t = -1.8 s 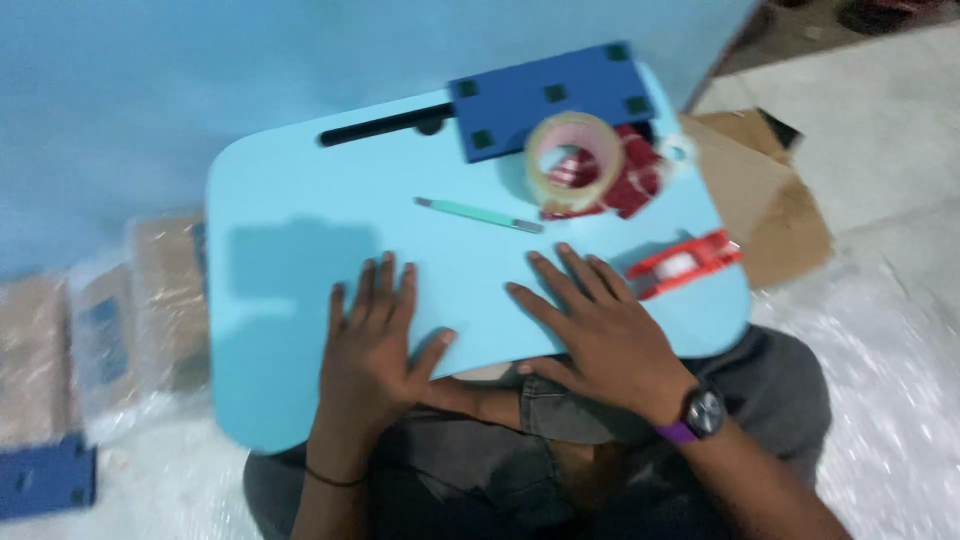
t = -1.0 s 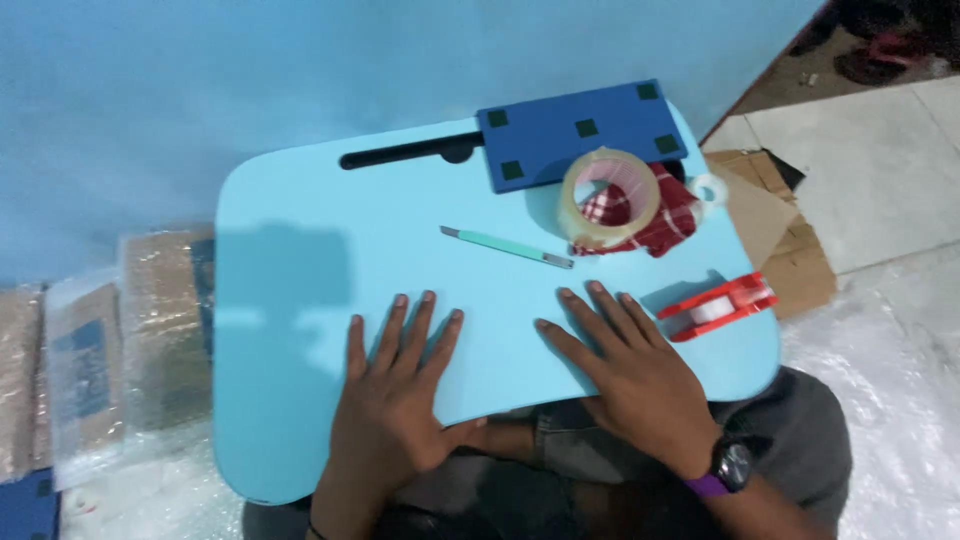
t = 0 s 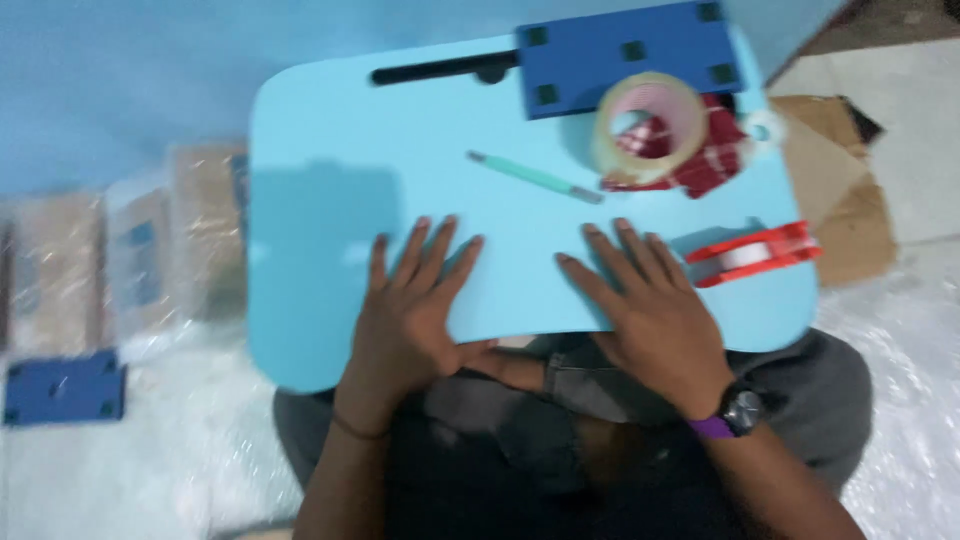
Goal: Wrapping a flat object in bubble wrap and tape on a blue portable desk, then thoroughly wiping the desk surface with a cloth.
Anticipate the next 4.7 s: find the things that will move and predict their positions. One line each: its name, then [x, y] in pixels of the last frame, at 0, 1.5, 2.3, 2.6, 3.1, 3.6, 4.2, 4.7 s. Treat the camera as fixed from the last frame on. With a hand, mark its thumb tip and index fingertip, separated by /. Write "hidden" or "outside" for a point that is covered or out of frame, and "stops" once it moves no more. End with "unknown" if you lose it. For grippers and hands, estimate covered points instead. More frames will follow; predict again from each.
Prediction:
clear bubble wrap sheet: [907, 405] [907, 405] [907, 405] [907, 405] [917, 413] [927, 414] [946, 402] outside
left hand: [503, 337]/[476, 240] [646, 402]/[681, 374] [816, 373]/[841, 350] [868, 373]/[890, 337] [829, 445]/[846, 452] [831, 473]/[871, 463] [865, 480]/[886, 448] outside
right hand: [605, 327]/[566, 252] [846, 433]/[853, 400] [892, 517]/[925, 514] [896, 518]/[894, 511] [920, 532]/outside outside outside outside

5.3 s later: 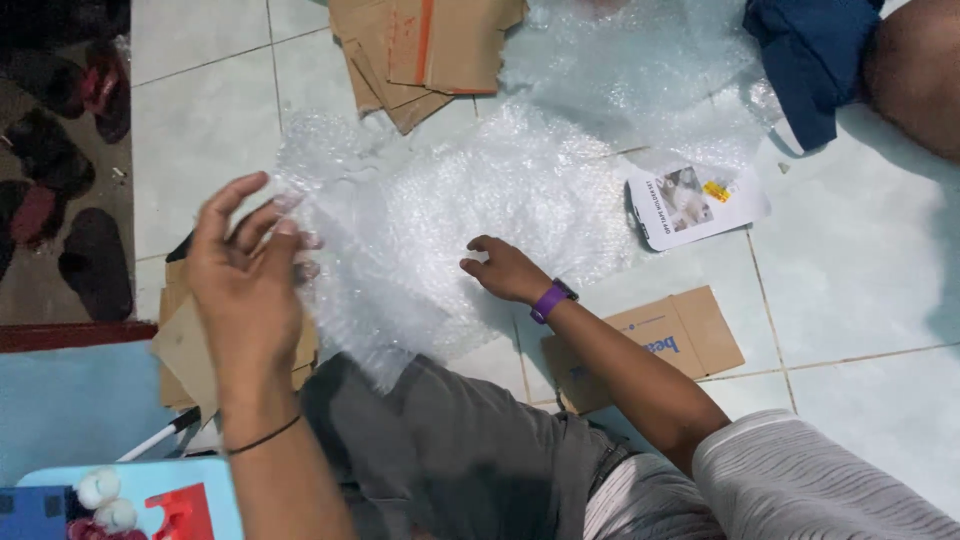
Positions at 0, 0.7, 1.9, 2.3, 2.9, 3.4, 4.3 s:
clear bubble wrap sheet: [367, 255] [182, 326] [194, 432] [182, 489] outside outside outside
left hand: [288, 230]/[256, 177] outside outside outside outside outside outside
right hand: [466, 261]/[473, 246] [377, 223]/[361, 238] [399, 181]/[375, 206] [282, 327]/[278, 331] outside outside outside

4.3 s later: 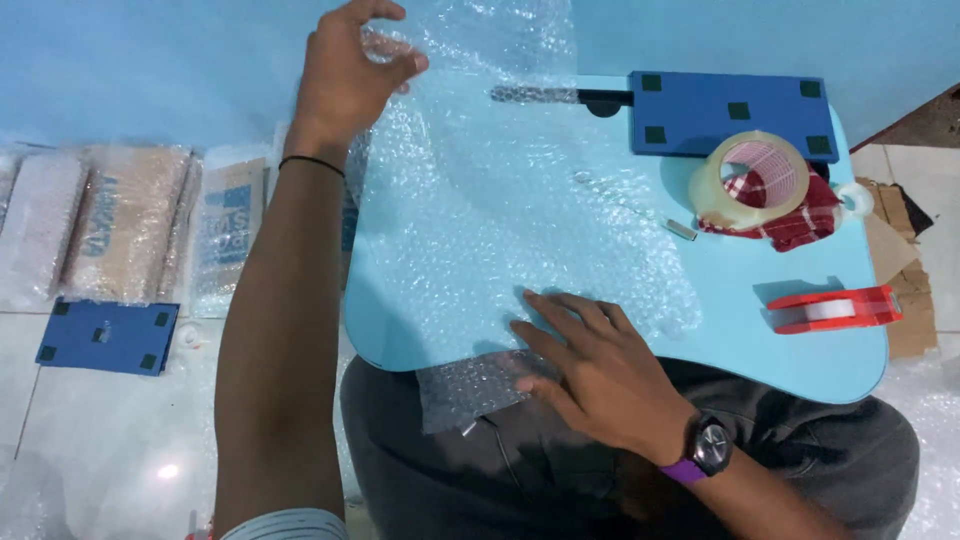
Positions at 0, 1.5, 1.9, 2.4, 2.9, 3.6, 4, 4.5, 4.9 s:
clear bubble wrap sheet: [502, 218] [511, 240] [493, 228] [469, 234] [452, 230] [453, 225] [464, 233] [475, 241] [472, 234]
red plaid cloth: [787, 214] [876, 144] [694, 194] [465, 274] [406, 241] [380, 281] [364, 148] [380, 203] [370, 99]
left hand: [416, 67]/[401, 20] [516, 310]/[494, 252] [543, 328]/[502, 268] [545, 338]/[508, 298] [546, 341]/[499, 284] [550, 343]/[510, 290] [554, 351]/[513, 287] [564, 368]/[515, 293] [571, 376]/[520, 300]
right hand: [516, 386]/[514, 324] [938, 140]/[944, 117] [722, 217]/[714, 194] [486, 281]/[450, 263] [434, 245]/[400, 233] [395, 262]/[374, 269] [383, 146]/[359, 144] [394, 197]/[377, 202] [385, 101]/[364, 93]

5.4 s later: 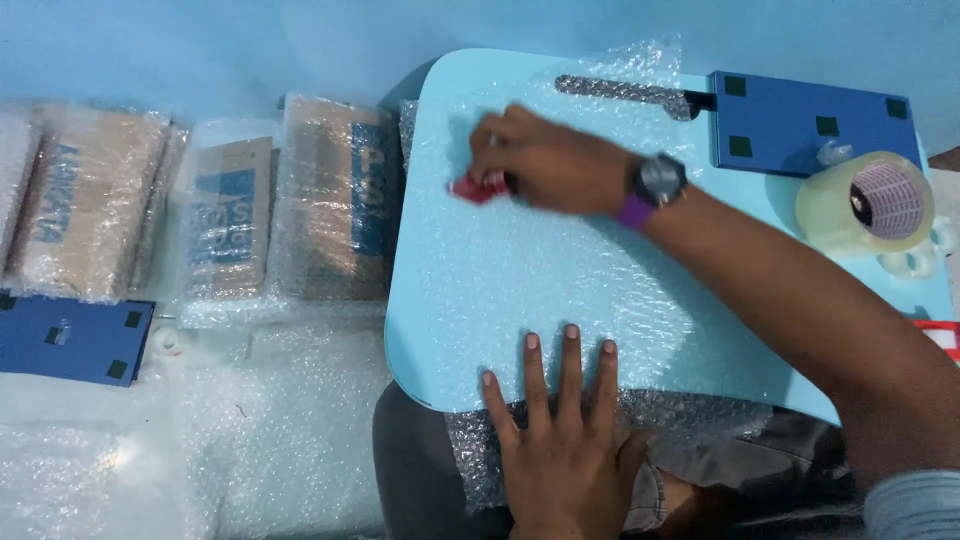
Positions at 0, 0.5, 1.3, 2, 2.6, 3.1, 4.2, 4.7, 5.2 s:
clear bubble wrap sheet: [547, 262] [543, 291] [533, 297] [527, 288] [528, 294] [529, 286] [527, 284] [548, 284] [535, 262]
red plaid cloth: [482, 186] [515, 272] [535, 265] [542, 96] [559, 219] [584, 136] [706, 81] [566, 184] [571, 186]
left hand: [649, 438]/[606, 351] [666, 426]/[614, 348] [676, 441]/[628, 359] [663, 450]/[628, 369] [633, 433]/[631, 367] [666, 436]/[637, 353] [634, 374]/[597, 275] [585, 176]/[571, 115] [584, 88]/[607, 54]
right hand: [515, 175]/[484, 182] [545, 253]/[516, 262] [549, 260]/[534, 266] [565, 90]/[542, 80] [594, 214]/[562, 206] [601, 142]/[601, 141] [751, 83]/[743, 26] [578, 199]/[562, 171] [577, 191]/[560, 180]

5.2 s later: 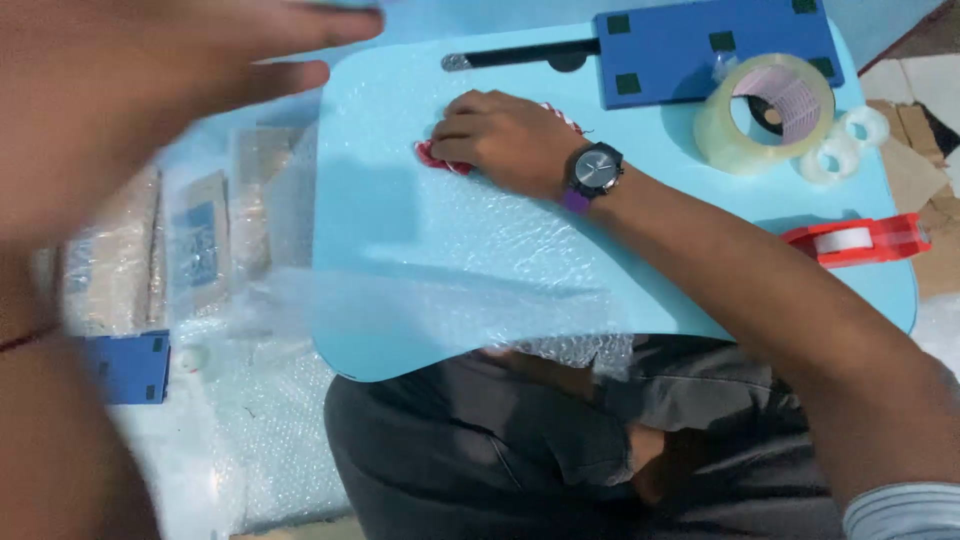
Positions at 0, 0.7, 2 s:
clear bubble wrap sheet: [435, 233] [435, 242] [403, 263]
red plaid cloth: [450, 153] [548, 214] [705, 208]
left hand: [320, 61]/[366, 22] [433, 127]/[434, 80] [409, 244]/[399, 173]
right hand: [456, 156]/[439, 150] [530, 267]/[486, 262] [730, 151]/[706, 121]

